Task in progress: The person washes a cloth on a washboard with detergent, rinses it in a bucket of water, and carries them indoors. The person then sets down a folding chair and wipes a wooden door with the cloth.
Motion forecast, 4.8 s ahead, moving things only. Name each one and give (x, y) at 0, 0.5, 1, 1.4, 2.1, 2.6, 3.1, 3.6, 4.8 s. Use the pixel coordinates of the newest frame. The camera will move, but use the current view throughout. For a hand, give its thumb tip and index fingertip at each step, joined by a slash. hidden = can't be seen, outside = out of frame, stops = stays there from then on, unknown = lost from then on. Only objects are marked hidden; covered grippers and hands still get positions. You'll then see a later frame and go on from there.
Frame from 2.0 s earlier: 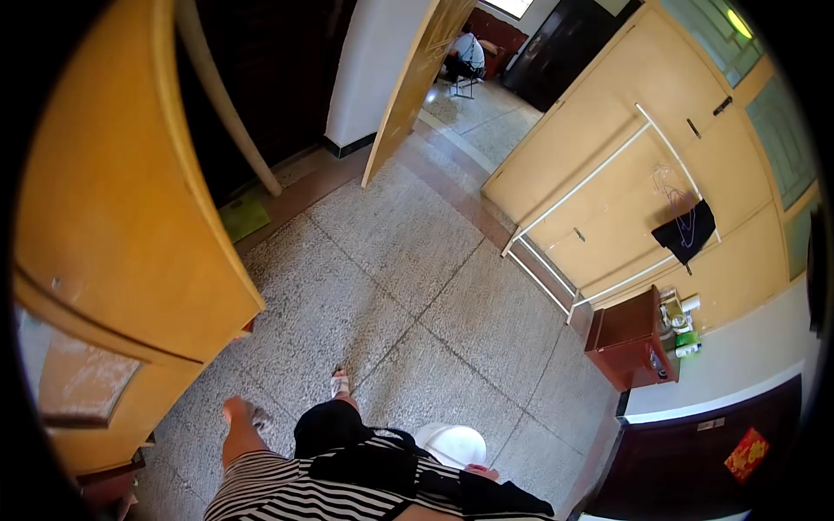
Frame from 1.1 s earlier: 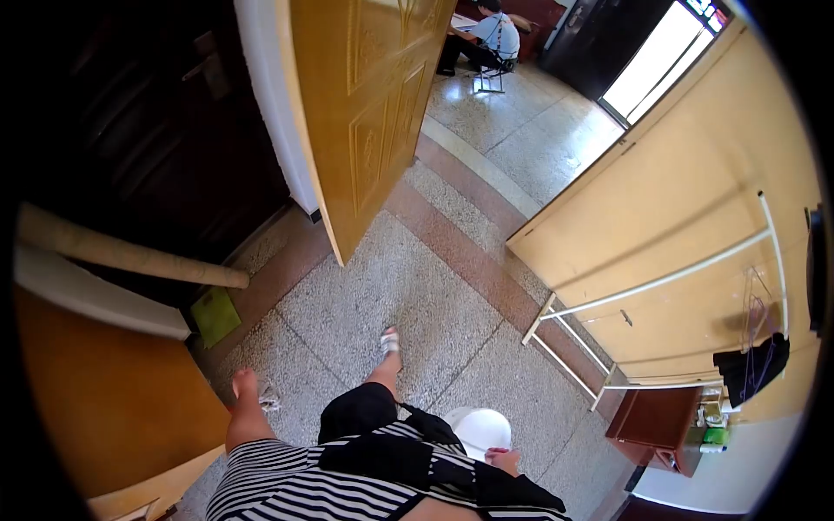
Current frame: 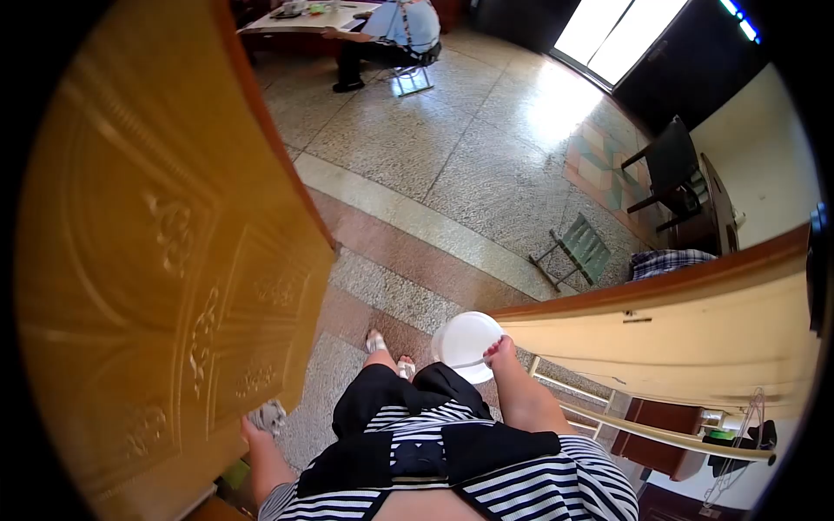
white plastic bucket: (468, 346) (475, 251) (476, 190) (463, 176) (454, 180) stops
gray cloth: (268, 417) (302, 305) (344, 207) (350, 167) (362, 121) (378, 121) (445, 106) (519, 126) (576, 200)
left hand: (245, 412)/(249, 407) (288, 282)/(281, 277) (336, 190)/(332, 190) (342, 155)/(338, 158) (357, 115)/(355, 116) (372, 112)/(370, 114) (442, 97)/(442, 99) (516, 109)/(520, 118) (585, 154)/(586, 164)
right hand: (502, 335)/(501, 341) (497, 227)/(498, 228) (488, 167)/(489, 168) (472, 154)/(472, 156) (461, 160)/(461, 161) (455, 156)/(455, 160) (472, 143)/(468, 147) (524, 130)/(523, 134) (582, 236)/(577, 244)

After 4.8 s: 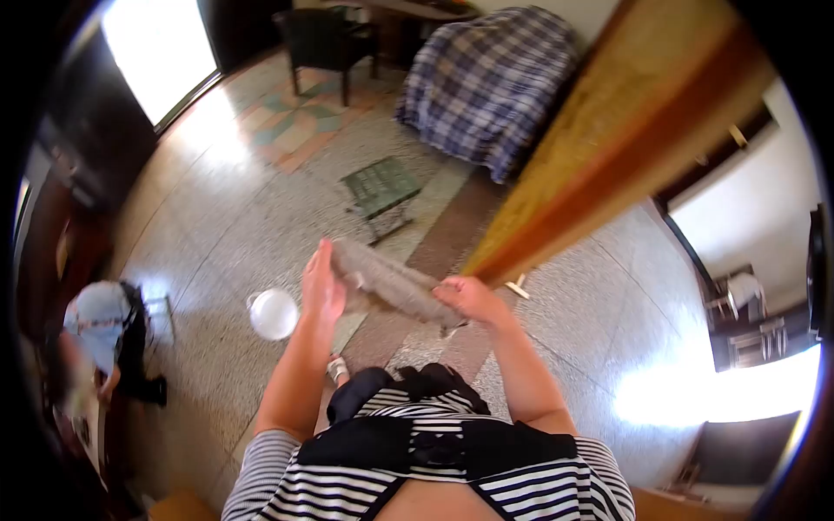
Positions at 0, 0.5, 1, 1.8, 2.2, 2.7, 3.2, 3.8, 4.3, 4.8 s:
gray cloth: (391, 283) (529, 308) (619, 298) (570, 223) (528, 266) (482, 364) hidden hidden hidden hidden
green slatted folding stool: (380, 191) (380, 191) (380, 191) (380, 191) (380, 191) (380, 191) (380, 191) (383, 195) (398, 210) (396, 199)
left hand: (328, 243)/(342, 246) (499, 333)/(500, 338) (490, 327)/(498, 331) (313, 297)/(321, 297) (299, 268)/(306, 268) (343, 205)/(346, 200) (347, 173)/(349, 169) (361, 171)/(361, 167) (383, 188)/(382, 189) (379, 178)/(380, 177)
right hand: (438, 291)/(440, 291) (535, 328)/(542, 290) (642, 281)/(661, 268) (552, 216)/(611, 205) (519, 266)/(556, 255) (491, 365)/(496, 352) (443, 367)/(441, 368) (366, 227)/(371, 232) (374, 224)/(381, 231) (433, 272)/(443, 277)

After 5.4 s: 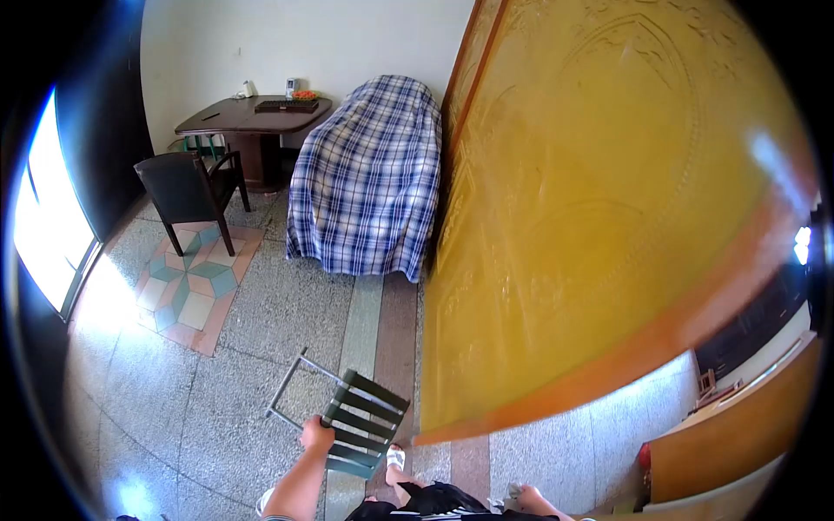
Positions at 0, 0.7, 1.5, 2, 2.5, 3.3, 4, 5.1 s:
gray cloth: (506, 499) outside outside outside outside outside outside outside
green slatted folding stool: (358, 422) (387, 486) (508, 511) (593, 494) (629, 452) (654, 455) (640, 466) (579, 485)
left hand: (326, 428)/(322, 420) (370, 471)/(368, 450) (505, 493)/(503, 477) (584, 488)/(588, 469) (622, 441)/(625, 425) (666, 436)/(672, 433) (647, 460)/(647, 468) (594, 492)/(590, 499)
right hand: (510, 500)/(513, 492) outside outside outside outside/(624, 519) outside outside outside

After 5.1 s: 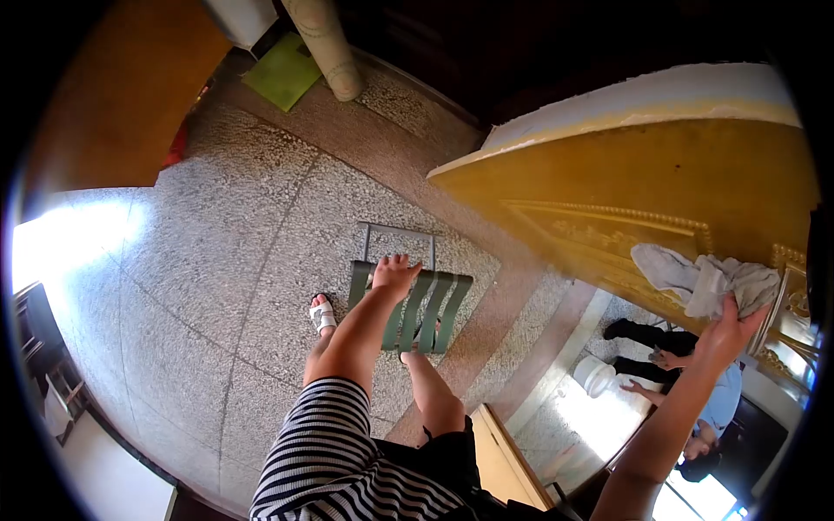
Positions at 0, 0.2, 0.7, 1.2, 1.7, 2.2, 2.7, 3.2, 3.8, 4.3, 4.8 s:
gray cloth: (704, 280) (705, 282) (706, 281) (716, 299) (769, 389) hidden hidden hidden hidden hidden hidden
green slatted folding stool: (410, 306) (410, 295) (402, 299) (396, 327) outside hidden hidden hidden hidden hidden hidden
left hand: (409, 281)/(420, 268) (410, 265)/(418, 249) (409, 262)/(410, 257) (410, 307)/(418, 283) unknown
right hand: (733, 292)/(762, 284) (733, 293)/(762, 284) (730, 295)/(763, 287) (726, 319)/(764, 295) (773, 391)/(786, 373) unknown

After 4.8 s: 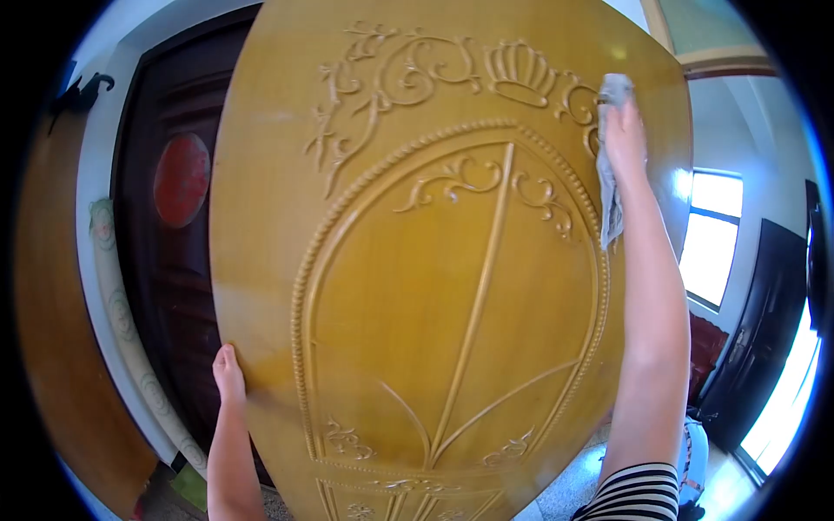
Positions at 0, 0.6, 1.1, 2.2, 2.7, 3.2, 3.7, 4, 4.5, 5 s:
gray cloth: (610, 143) (342, 51) (282, 111) (252, 292) (271, 221) (283, 191) (274, 207) (303, 131) (276, 285) (363, 184)
right hand: (610, 113)/(616, 93) (301, 48)/(299, 35) (271, 107)/(251, 92) (254, 302)/(235, 305) (276, 232)/(254, 222) (287, 175)/(264, 162) (285, 204)/(256, 190) (292, 121)/(275, 101) (285, 279)/(276, 260) (363, 169)/(342, 145)

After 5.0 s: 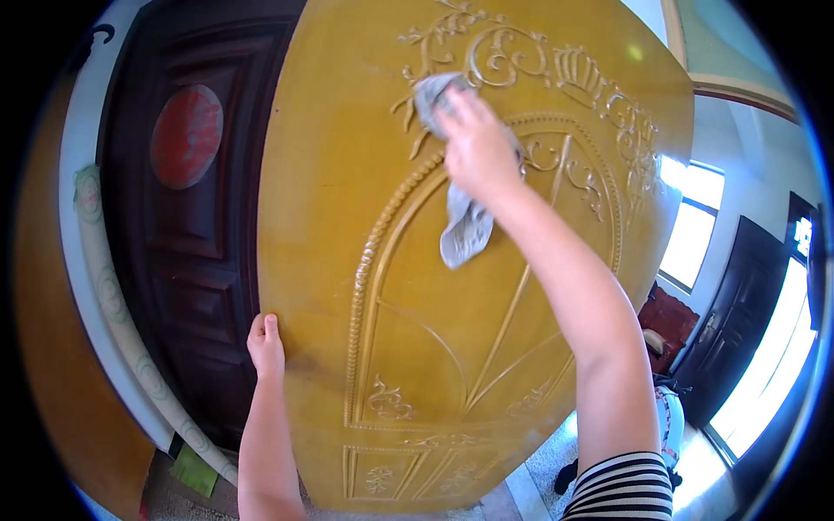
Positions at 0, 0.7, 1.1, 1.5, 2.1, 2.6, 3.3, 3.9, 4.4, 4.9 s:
gray cloth: (456, 150) (596, 183) (614, 228) (505, 161) (554, 179) (408, 282) (379, 272) (392, 262) (502, 222) (447, 387)
right hand: (458, 136)/(438, 110) (612, 169)/(605, 141) (617, 204)/(620, 180) (486, 170)/(473, 150) (554, 169)/(549, 147) (395, 305)/(381, 295) (353, 292)/(338, 287) (387, 281)/(365, 274) (498, 207)/(485, 191) (456, 398)/(440, 391)

